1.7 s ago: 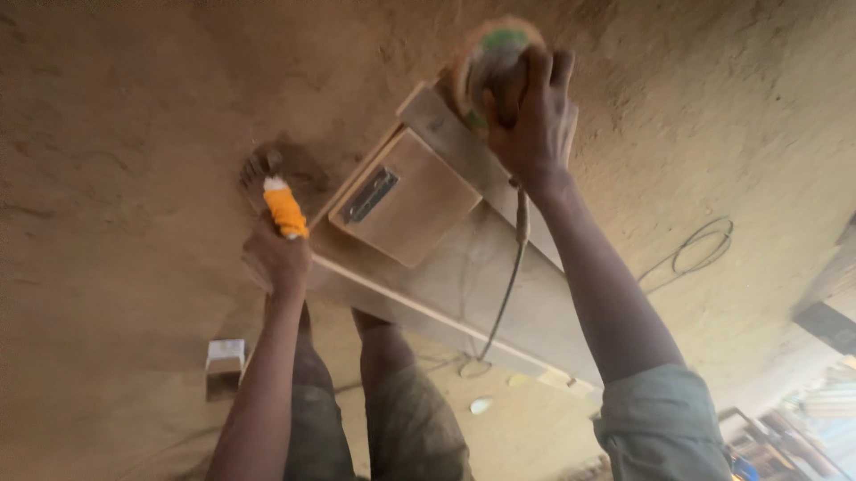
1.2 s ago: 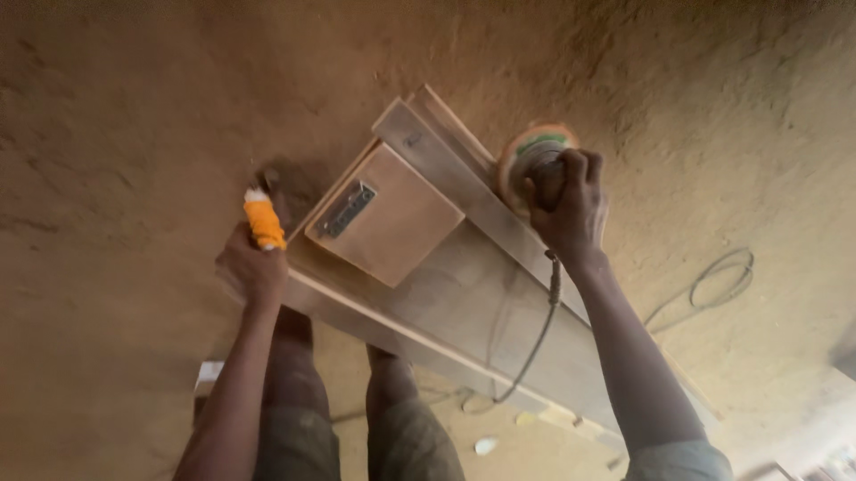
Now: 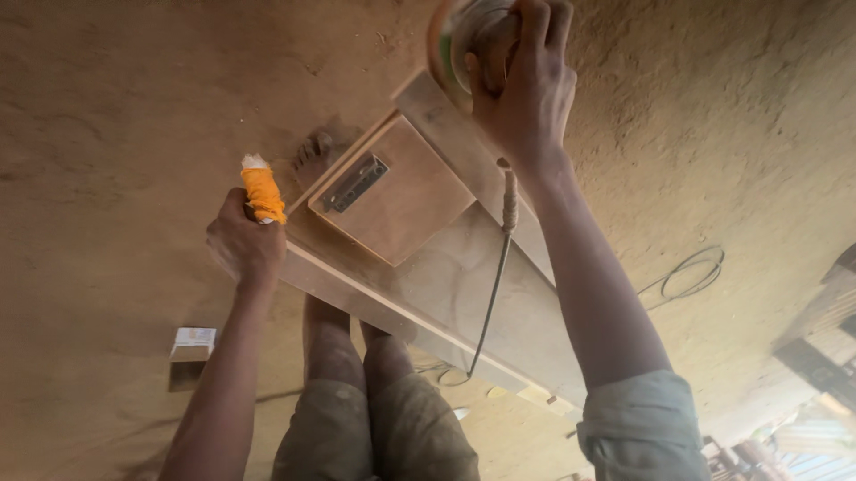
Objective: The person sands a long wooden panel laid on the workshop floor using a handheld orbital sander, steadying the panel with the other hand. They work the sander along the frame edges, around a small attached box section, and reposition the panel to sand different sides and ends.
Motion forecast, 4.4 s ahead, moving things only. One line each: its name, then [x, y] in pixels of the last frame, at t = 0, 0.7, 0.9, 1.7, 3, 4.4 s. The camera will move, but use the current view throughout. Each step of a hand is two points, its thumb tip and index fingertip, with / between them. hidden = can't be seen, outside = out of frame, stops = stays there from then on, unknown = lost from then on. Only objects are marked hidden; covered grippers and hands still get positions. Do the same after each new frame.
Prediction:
orbital sander with orange and green pad: [481, 48] [555, 155] [492, 76] [553, 177] [577, 228] [630, 315]
black sander air hose: [495, 294] [521, 335] [490, 316] [507, 346] [554, 370] [586, 408]
left hand: [269, 199]/[259, 209] [261, 206]/[257, 210] [265, 203]/[260, 203] [228, 206]/[223, 204] [493, 190]/[494, 153] unknown
right hand: [477, 60]/[520, 17] [544, 165]/[584, 148] [484, 92]/[534, 61] [542, 184]/[586, 169] [559, 239]/[600, 227] [621, 313]/[648, 314]

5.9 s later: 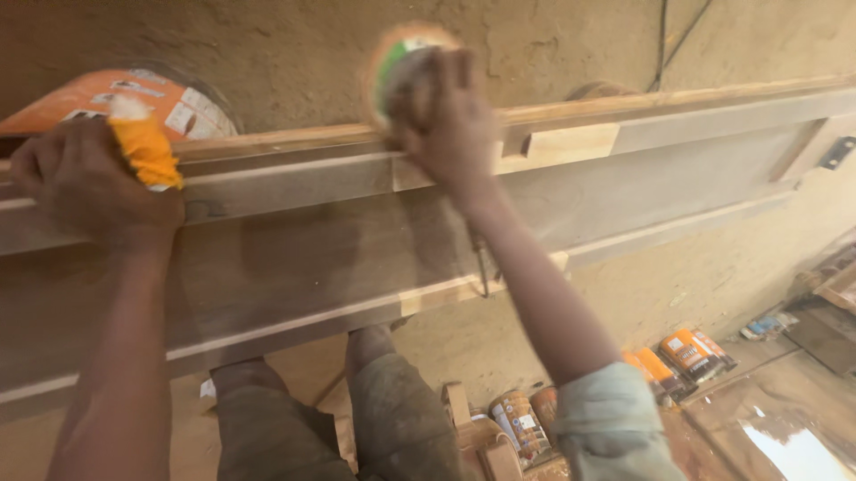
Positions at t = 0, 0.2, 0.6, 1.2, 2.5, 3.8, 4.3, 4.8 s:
orbital sander with orange and green pad: [415, 80] [294, 105] [485, 93] [400, 85] [571, 87] [662, 77] [712, 72] [710, 83]
black sander air hose: [484, 278] [498, 282] [519, 288] [468, 278] [573, 263] [666, 240] [699, 224] [710, 244]
left hand: [129, 163]/[122, 156] [118, 165]/[113, 149] [124, 156]/[119, 152] [136, 142]/[104, 118] [376, 160]/[361, 134] unknown
right hand: [396, 95]/[427, 51] [304, 123]/[309, 54] [481, 84]/[509, 43] [390, 102]/[410, 57] [553, 98]/[598, 61] [646, 86]/[688, 48] [703, 77]/[750, 46] [692, 97]/[731, 61]

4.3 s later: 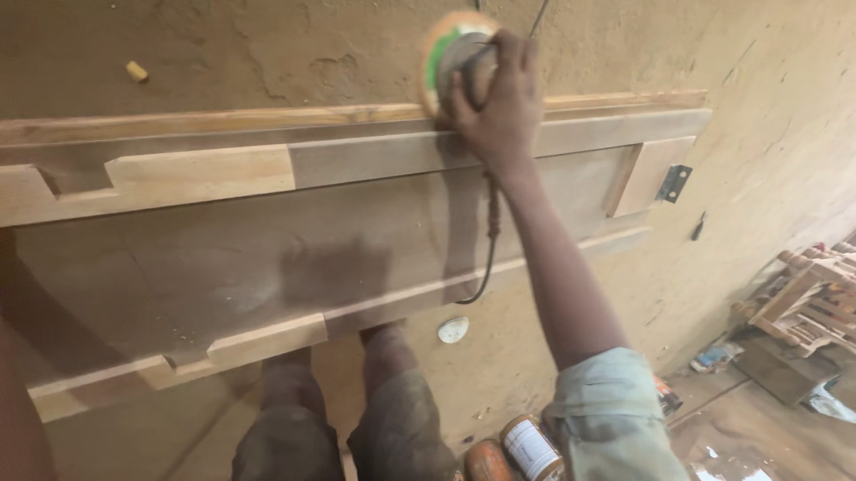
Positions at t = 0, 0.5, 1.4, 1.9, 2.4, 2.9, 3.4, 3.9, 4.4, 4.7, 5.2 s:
orbital sander with orange and green pad: [465, 69] [457, 82] [664, 78] [623, 47] [674, 29] [717, 56] [742, 33] [723, 32] [700, 17] [702, 19] [667, 13]
black sander air hose: [488, 267] [509, 293] [632, 242] [637, 219] [661, 182] [789, 113] [735, 69] [740, 36] [729, 13] outside outside
right hand: [458, 77]/[498, 35] [440, 100]/[473, 52] [661, 82]/[711, 49] [618, 53]/[655, 16] [668, 30]/outside [710, 72]/[726, 33] [742, 44]/[744, 21] [727, 43]/[727, 25] [729, 13]/[709, 23] [717, 21]/[702, 24] [669, 13]/[656, 15]

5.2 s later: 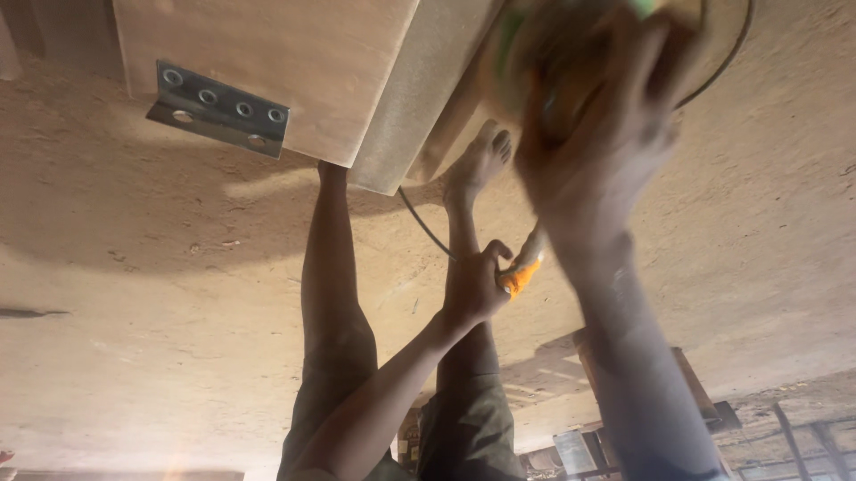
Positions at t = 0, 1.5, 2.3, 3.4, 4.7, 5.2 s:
orbital sander with orange and green pad: [568, 67] [464, 210] [476, 188] [558, 73] [523, 132] [564, 92]
black sander air hose: [433, 238] [430, 260] [448, 256] [462, 258] [460, 258] [464, 252]
left hand: [513, 281]/[504, 261] [526, 293]/[515, 256] [530, 317]/[529, 297] [530, 321]/[531, 291] [511, 311]/[510, 284] [518, 299]/[512, 276]
right hand: [554, 80]/[597, 28] [464, 243]/[467, 218] [470, 213]/[485, 186] [575, 96]/[589, 52] [537, 148]/[532, 104] [588, 89]/[638, 28]

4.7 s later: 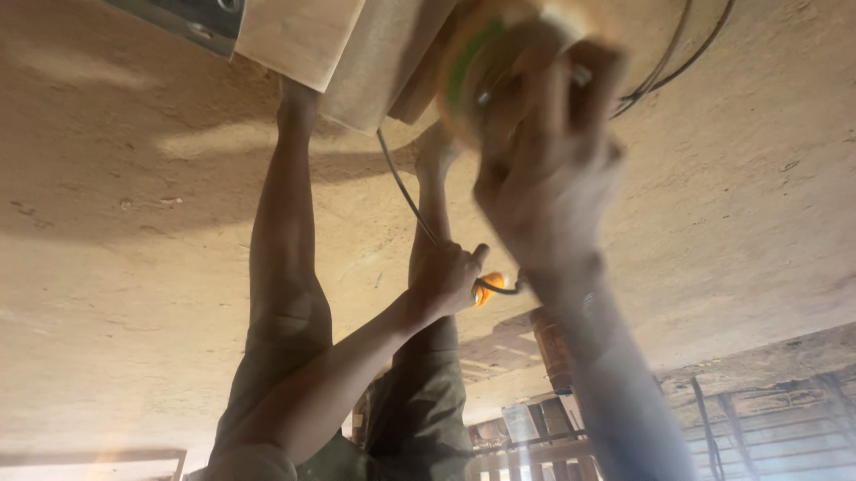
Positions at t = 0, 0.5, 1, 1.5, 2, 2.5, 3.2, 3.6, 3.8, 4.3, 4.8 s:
orbital sander with orange and green pad: [515, 73] [558, 38] [631, 83] [454, 139] [447, 154] [450, 95] [454, 53] [466, 24] [402, 89] outside [382, 33]
black sander air hose: [425, 227] [430, 220] [489, 224] [410, 204] [409, 221] [146, 318] outside [116, 297] [152, 289] [271, 283] [368, 278]
left hand: [474, 283]/[475, 256] [482, 271]/[478, 248] [480, 242]/[479, 207] [495, 259]/[480, 215] [489, 256]/[478, 229] [245, 345]/[242, 324] [212, 348]/[181, 336] outside unknown
right hand: [527, 95]/[530, 39] [584, 38]/outside outside [443, 176]/[456, 146] [429, 188]/[448, 157] [462, 84]/[466, 74] [442, 45]/[508, 57] outside/[490, 8] [432, 34]/[420, 28] outside outside

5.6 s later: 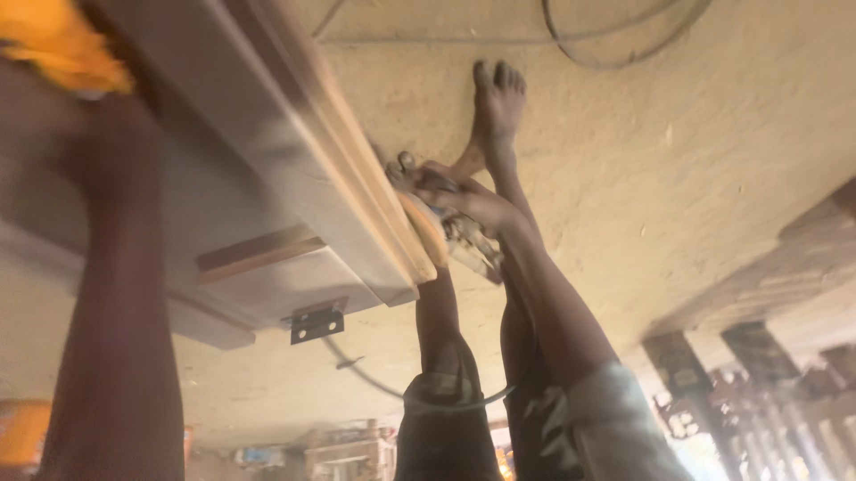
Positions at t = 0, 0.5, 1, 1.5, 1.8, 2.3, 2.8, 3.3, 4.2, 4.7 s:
orbital sander with orange and green pad: [432, 220] [416, 180] [417, 203] [423, 191] outside [467, 124] [369, 6] outside [411, 43] hidden
black sander air hose: [435, 406] [425, 385] [384, 374] [399, 384] [383, 310] [518, 339] [345, 279] [342, 223] [291, 442] [133, 206]
right hand: [429, 198]/[426, 174] [416, 172]/[414, 156] [423, 205]/[457, 177] [427, 165]/[463, 111] outside [427, 80]/[414, 66] outside outside outside unknown

